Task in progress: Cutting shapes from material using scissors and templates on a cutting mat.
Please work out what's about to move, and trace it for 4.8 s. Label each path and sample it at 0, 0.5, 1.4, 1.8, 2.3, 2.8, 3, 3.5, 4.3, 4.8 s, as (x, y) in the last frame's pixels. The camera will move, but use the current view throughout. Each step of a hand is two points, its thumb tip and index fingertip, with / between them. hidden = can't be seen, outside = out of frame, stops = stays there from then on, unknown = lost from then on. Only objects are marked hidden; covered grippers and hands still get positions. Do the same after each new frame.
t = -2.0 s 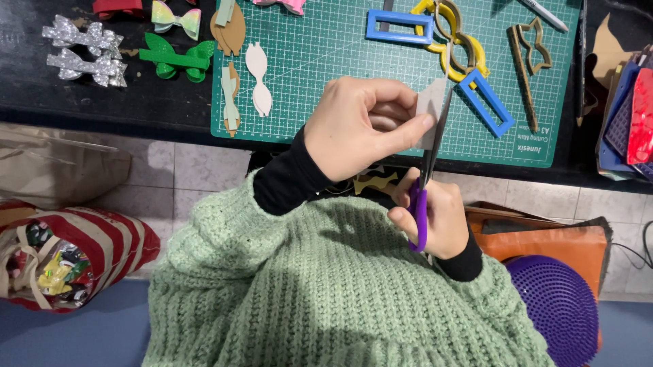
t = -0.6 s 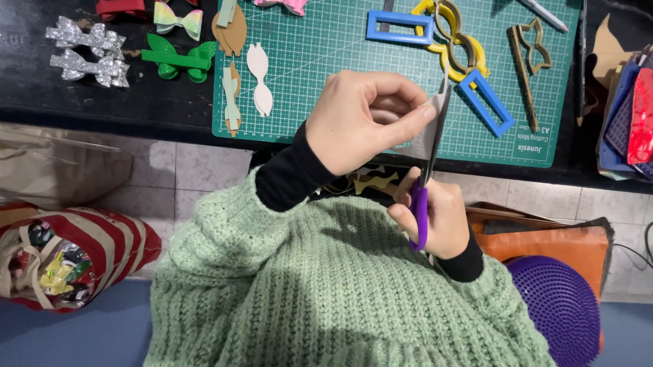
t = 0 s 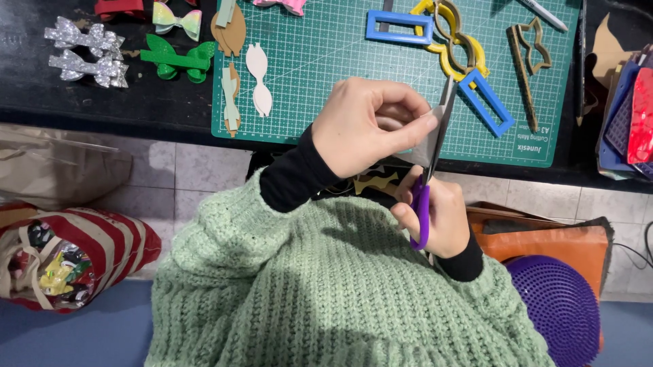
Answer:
purple-handled scissors: (428, 171) (431, 171) (468, 157) (476, 156) (500, 117) (514, 145) (503, 153) (444, 176) (409, 178) (410, 178)
small white and yellow material piece: (424, 139) (417, 139) (368, 148) (373, 149) (384, 159) (405, 124) (412, 115) (407, 100) (414, 107) (417, 107)
left hand: (431, 123)/(426, 123) (424, 118)/(417, 121) (369, 128)/(363, 128) (373, 126)/(370, 127) (404, 154)/(397, 143) (410, 151)/(413, 132) (403, 146)/(405, 134) (398, 129)/(393, 123) (402, 132)/(400, 128) (404, 132)/(403, 128)
right hand: (391, 204)/(408, 202) (398, 199)/(411, 204) (440, 172)/(451, 165) (430, 183)/(437, 184) (418, 146)/(453, 151) (428, 150)/(461, 157) (416, 153)/(450, 160) (400, 199)/(414, 190) (381, 217)/(394, 202) (381, 215)/(395, 201)

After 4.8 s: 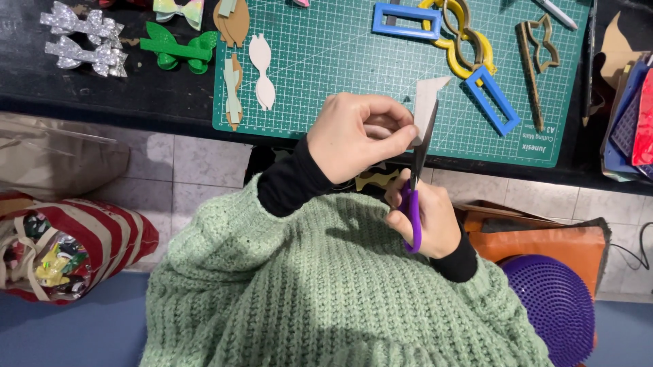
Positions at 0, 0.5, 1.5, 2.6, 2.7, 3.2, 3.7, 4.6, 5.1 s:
purple-handled scissors: (415, 178) (416, 177) (417, 174) (416, 173) (416, 173) (419, 171) (418, 169) (433, 167) (479, 167)
small white and yellow material piece: (425, 107) (426, 107) (422, 113) (418, 122) (418, 122) (420, 127) (420, 130) (412, 109) (412, 109)
left hand: (411, 132)/(411, 128) (413, 132)/(412, 129) (414, 122)/(413, 118) (412, 110)/(411, 105) (412, 110)/(411, 106) (416, 114)/(415, 110) (415, 119)/(412, 116) (264, 84)/(251, 87) (370, 103)/(367, 80)
right hand: (385, 216)/(399, 202) (384, 214)/(399, 203) (383, 213)/(402, 205) (383, 211)/(402, 209) (384, 211)/(402, 209) (385, 209)/(403, 206) (384, 207)/(402, 205) (405, 195)/(414, 201) (441, 191)/(447, 193)

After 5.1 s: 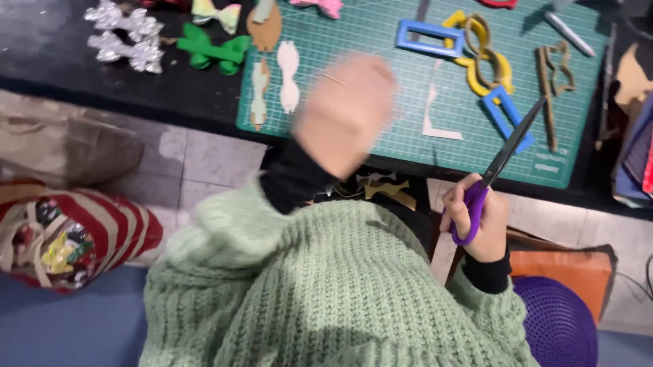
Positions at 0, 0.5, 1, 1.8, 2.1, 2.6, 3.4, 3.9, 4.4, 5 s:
purple-handled scissors: (490, 177) (491, 175) (474, 158) (470, 160) (420, 205) (427, 181) stops
small white and yellow material piece: (428, 117) (413, 141) (415, 156) (425, 130) (430, 130) (431, 133) (433, 143) (434, 145) (432, 156) (427, 152)
left hand: (388, 109)/(388, 87) (397, 167)/(409, 156) (406, 171)/(426, 168) (418, 139)/(415, 133) (422, 137)/(420, 131) (422, 137)/(424, 134) (423, 144)/(424, 138) (426, 146)/(426, 142) (429, 142)/(428, 135) (426, 130)/(428, 127)
right hand: (451, 199)/(456, 202) (449, 198)/(457, 198) (437, 178)/(432, 176) (422, 174)/(429, 175) (391, 239)/(402, 220) (397, 217)/(409, 202) (392, 219)/(410, 206) (391, 218)/(410, 208) (392, 215)/(412, 209) (391, 210)/(409, 209)

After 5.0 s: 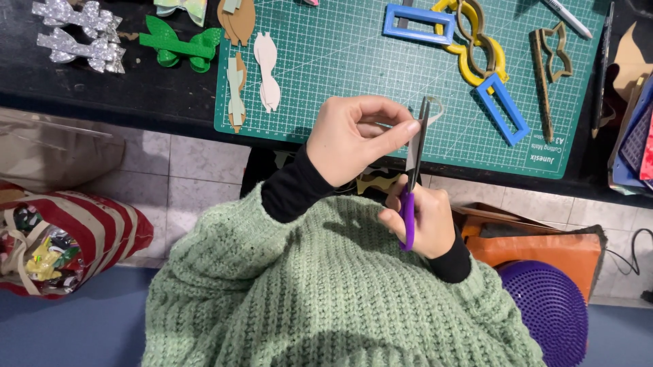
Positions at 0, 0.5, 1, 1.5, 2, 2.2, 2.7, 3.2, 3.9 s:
purple-handled scissors: (413, 175) (413, 189) (414, 162) (414, 214) (548, 145) (566, 134) (570, 129) stops
small white and yellow material piece: (412, 151) (369, 149) (250, 118) (253, 83) (273, 73) (273, 74) (295, 80) stops
stack of colored material sheets: (635, 135) (635, 135) (635, 135) (635, 135) (635, 135) (635, 135) (635, 135) outside outside
left hand: (411, 128)/(413, 124) (367, 136)/(365, 130) (249, 115)/(237, 113) (258, 114)/(263, 103) (268, 110)/(276, 99) (265, 103)/(272, 97) (298, 122)/(306, 109) (328, 184)/(338, 177) (345, 197)/(355, 188)
right hand: (378, 211)/(397, 209) (407, 238)/(406, 221) (387, 193)/(395, 126) (389, 249)/(390, 214) (519, 188)/(563, 146) (554, 174)/(574, 146) (621, 153)/outside outside outside

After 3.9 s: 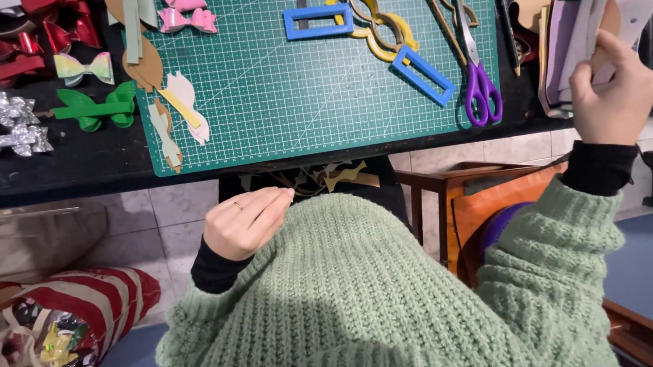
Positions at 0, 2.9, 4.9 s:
stack of colored material sheets: (592, 51) (588, 41) (565, 13)
right hand: (593, 80)/(599, 49) (557, 73)/(609, 24) outside

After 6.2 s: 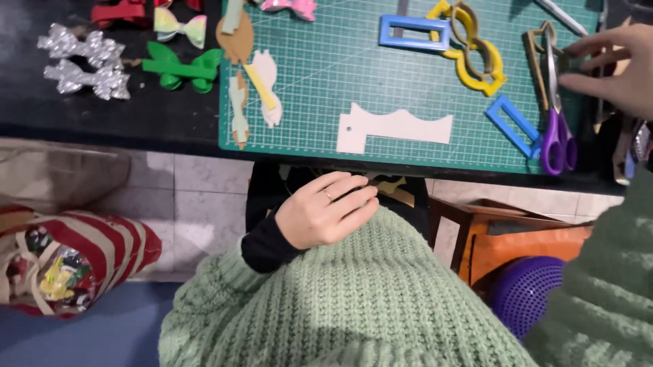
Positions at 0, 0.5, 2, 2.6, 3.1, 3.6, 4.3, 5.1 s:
small brown bow-shaped template: (556, 53) (556, 53) (431, 131) (435, 128) (434, 124) (434, 123) (434, 124) (435, 132)
long brown stick template: (536, 71) (536, 71) (536, 71) (536, 71) (536, 71) (536, 71) (536, 71) (528, 89)
left hand: (364, 208)/(371, 198) (363, 208)/(374, 197) (411, 145)/(415, 108) (408, 143)/(413, 113) (406, 142)/(413, 111) (404, 140)/(411, 114) (407, 140)/(410, 118) (419, 143)/(412, 128)
right hand: (562, 83)/(574, 56) (552, 68)/(573, 55) (450, 145)/(457, 121) (452, 144)/(460, 119) (452, 141)/(461, 116) (454, 142)/(462, 117) (454, 141)/(459, 118) (514, 92)/(529, 81)

